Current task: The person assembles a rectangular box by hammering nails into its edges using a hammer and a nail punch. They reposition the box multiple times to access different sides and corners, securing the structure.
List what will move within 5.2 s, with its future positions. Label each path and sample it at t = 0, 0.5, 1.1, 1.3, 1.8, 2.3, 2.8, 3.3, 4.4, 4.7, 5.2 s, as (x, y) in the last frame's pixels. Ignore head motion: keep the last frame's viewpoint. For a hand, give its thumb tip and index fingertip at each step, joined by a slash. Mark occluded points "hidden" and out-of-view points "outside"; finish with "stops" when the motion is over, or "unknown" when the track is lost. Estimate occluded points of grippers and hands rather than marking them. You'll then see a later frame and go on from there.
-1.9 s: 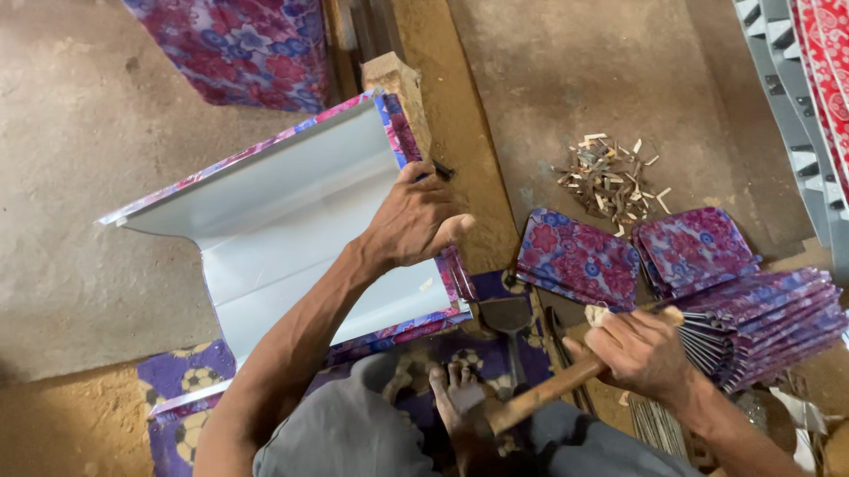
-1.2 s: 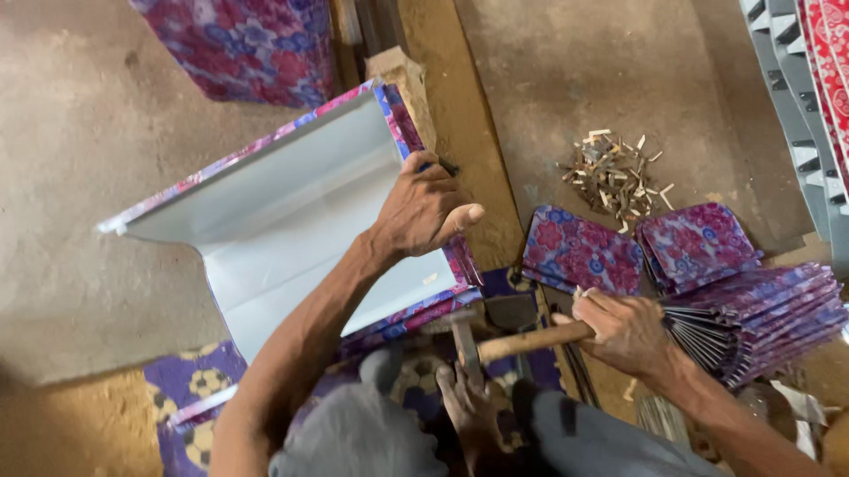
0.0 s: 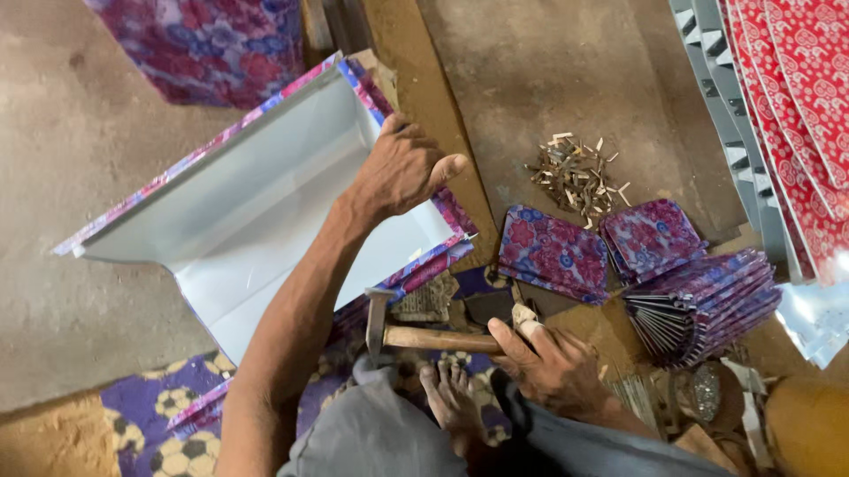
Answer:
floral sheet-metal box: (279, 228) (278, 231) (294, 233) (323, 240) (343, 235) (329, 234) (329, 233) (348, 211) (293, 232) (283, 237) (318, 234)
wooden-handled hammer: (451, 341) (562, 261) (500, 296) (547, 342) (548, 308) (528, 334) (496, 322) (552, 349) (520, 349) stops
long metal snips: (554, 354) (554, 354) (554, 354) (554, 354) (554, 354) (554, 354) (554, 354) (554, 354) (554, 354) (554, 354) (534, 357)
left hand: (462, 160)/(437, 177) (464, 153)/(435, 176) (458, 184)/(438, 200) (476, 217)/(455, 224) (471, 227)/(452, 232) (462, 213)/(441, 225) (456, 213)/(437, 226) (468, 310)/(449, 284) (379, 314)/(388, 298) (379, 289)/(382, 279) (435, 309)/(446, 280)
right hand: (512, 345)/(511, 313) (574, 304)/(551, 311) (523, 333)/(507, 351) (544, 327)/(558, 326) (559, 281)/(572, 276) (528, 336)/(527, 322) (514, 339)/(491, 365) (458, 394)/(453, 382) (431, 308)/(425, 270) (457, 316)/(463, 284) (543, 388)/(553, 382)

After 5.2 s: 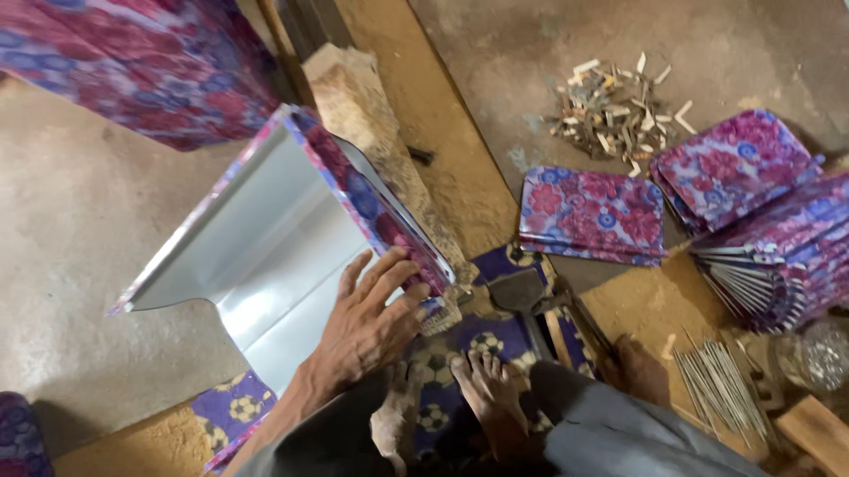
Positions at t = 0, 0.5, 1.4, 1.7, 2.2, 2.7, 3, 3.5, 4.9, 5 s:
floral sheet-metal box: (285, 265) (276, 276) (258, 266) (254, 271) (247, 273) (245, 276) (245, 277) (240, 278) stops
long metal snips: (590, 325) (606, 324) (515, 305) (515, 288) (473, 299) (521, 256) (527, 240) (503, 257) (507, 265) (510, 264)
left hand: (427, 314)/(428, 284) (433, 323)/(421, 274) (427, 270)/(402, 215) (427, 271)/(398, 220) (424, 272)/(394, 221) (425, 268)/(394, 221) (422, 270)/(393, 223) (417, 276)/(392, 230) (408, 271)/(403, 245) (410, 271)/(406, 245)
right hand: (604, 359)/(616, 351) (597, 330)/(608, 324) (533, 338)/(534, 346) (549, 327)/(540, 343) (517, 344)/(530, 351) (560, 294)/(560, 317) (565, 284)/(566, 305) (564, 287)/(567, 303) (575, 287)/(582, 243) (577, 284)/(588, 242)

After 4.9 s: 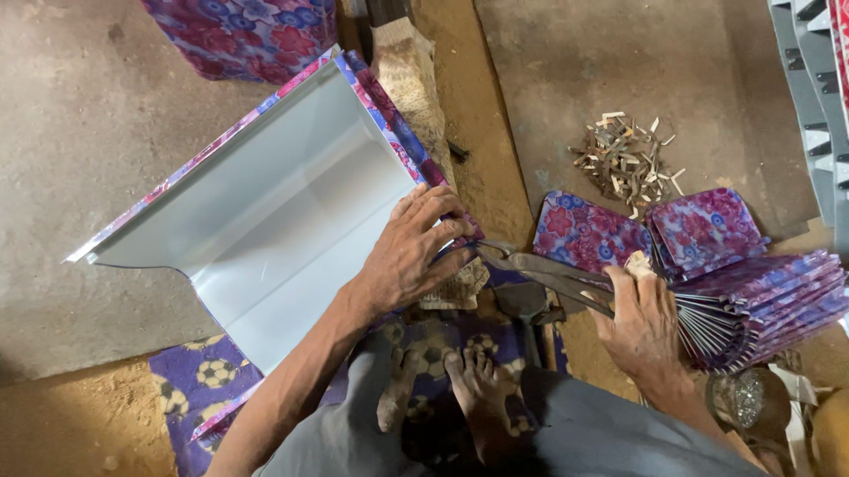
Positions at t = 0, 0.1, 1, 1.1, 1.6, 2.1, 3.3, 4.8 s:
floral sheet-metal box: (289, 225) (286, 226) (282, 224) (281, 227) (282, 228) (284, 226) (295, 218) (381, 322)
wooden-handled hammer: (549, 344) (549, 344) (549, 344) (549, 344) (549, 344) (549, 344) hidden (593, 321)
long metal snips: (550, 272) (551, 271) (543, 263) (523, 271) (581, 274) (555, 267) (539, 218) hidden
left hand: (467, 257)/(471, 230) (468, 258)/(471, 231) (464, 258)/(459, 182) (463, 258)/(456, 179) (466, 256)/(471, 233) (468, 258)/(471, 233) (466, 278)/(464, 211) (516, 302)/(474, 277)
right hand: (592, 305)/(612, 266) (592, 303)/(613, 267) (565, 321)/(560, 338) (563, 324)/(559, 343) (597, 308)/(620, 287) (600, 296)/(620, 264) (593, 169)/(639, 156) (604, 320)/(588, 307)

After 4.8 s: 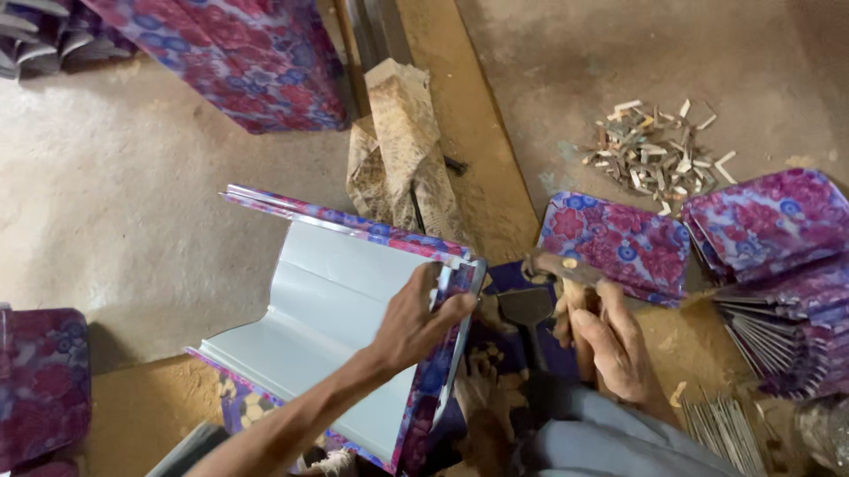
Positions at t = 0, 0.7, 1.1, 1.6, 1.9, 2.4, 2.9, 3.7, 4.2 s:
floral sheet-metal box: (338, 318) (322, 317) (321, 313) (317, 314) (309, 318) (317, 311) (310, 314) (341, 307) (329, 306)
wooden-handled hammer: (581, 325) (535, 272) (531, 256) (555, 319) (532, 301) (539, 206) (501, 248) (534, 275) (512, 265)
left hand: (463, 299)/(442, 280) (468, 279)/(454, 288) (471, 277)/(453, 292) (458, 321)/(452, 285) (444, 312)/(436, 282) (454, 294)/(438, 251) (449, 289)/(442, 255) (461, 275)/(412, 214) (452, 261)/(427, 215)
right hand: (581, 321)/(567, 308) (528, 255)/(506, 257) (527, 244)/(509, 246) (562, 340)/(537, 316) (491, 297)/(484, 280) (536, 186)/(520, 212) (492, 241)/(478, 244) (537, 281)/(519, 270) (516, 270)/(499, 266)

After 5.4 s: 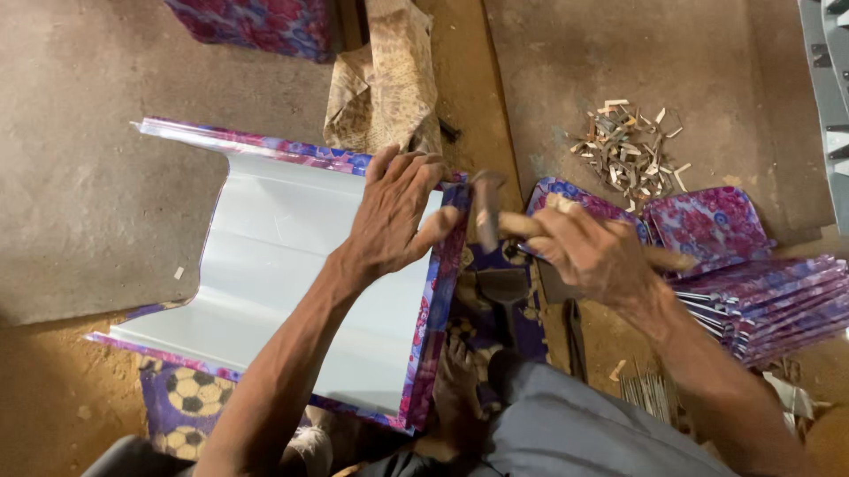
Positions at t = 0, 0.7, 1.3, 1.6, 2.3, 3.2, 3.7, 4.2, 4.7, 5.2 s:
floral sheet-metal box: (299, 272) (297, 273) (296, 275) (295, 273) (294, 280) (311, 288) (311, 277) (310, 274) (299, 269) (294, 262)
wooden-handled hammer: (557, 235) (528, 233) (521, 247) (508, 250) (551, 343) stops
long metal snips: (574, 339) (574, 339) (574, 339) (574, 339) (574, 339) (612, 325) (559, 219) (544, 173) (540, 242) (579, 358)
left hand: (454, 208)/(441, 174) (452, 220)/(440, 177) (446, 215)/(440, 181) (443, 212)/(436, 180) (397, 208)/(390, 195) (379, 222)/(382, 227) (457, 215)/(443, 180) (460, 224)/(449, 188) (463, 213)/(453, 174) (464, 253)/(432, 229)
right hand: (535, 244)/(535, 215) (536, 208)/(508, 228) (530, 250)/(501, 235) (507, 246)/(486, 233) (556, 348)/(568, 340) (597, 347)/(605, 348) (591, 240)/(613, 205) (602, 165)/(629, 146) (600, 281)/(622, 290) (566, 365)/(582, 355)

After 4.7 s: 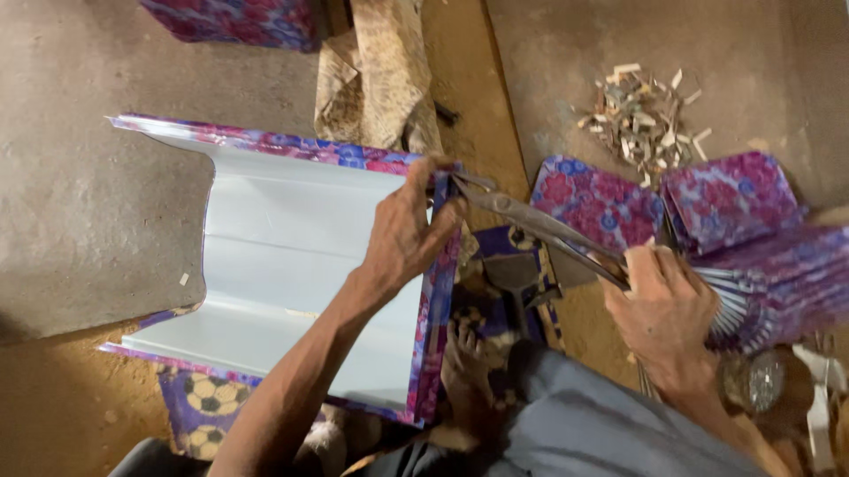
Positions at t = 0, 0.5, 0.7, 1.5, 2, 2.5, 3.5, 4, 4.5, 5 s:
floral sheet-metal box: (299, 268) (293, 262) (322, 205) (323, 181) (342, 176) (310, 202) (297, 208) (296, 205) stops
wooden-handled hammer: (549, 325) (549, 325) (549, 325) (549, 325) (549, 325) (549, 325) (547, 335) (547, 339) (609, 281) (551, 288)
long metal snips: (544, 228) (591, 344) (591, 344) (591, 344) (591, 344) (591, 344) (591, 344) (591, 344) hidden hidden
stack of floral metal panels: (597, 208) (597, 208) (597, 208) (657, 173) stops
small L-shaped metal bracket: hidden hidden hidden hidden hidden (521, 255) (493, 274) (505, 261) (504, 254) (474, 257)
left hand: (458, 203)/(445, 163) (463, 244)/(429, 220) (500, 275)/(503, 265) (238, 310)/(238, 274) (469, 288)/(439, 284) (461, 296)/(451, 281) (472, 300)/(464, 283) (471, 295)/(447, 281) stops
right hand: (610, 265)/(634, 273) (581, 347)/(597, 336) (591, 351)/(612, 334) (614, 206)/(636, 185) (561, 205)/(566, 204) (540, 265)/(546, 253) (506, 278)/(508, 237) (553, 345)/(568, 330) (607, 319)/(605, 290) (559, 316)/(535, 303)

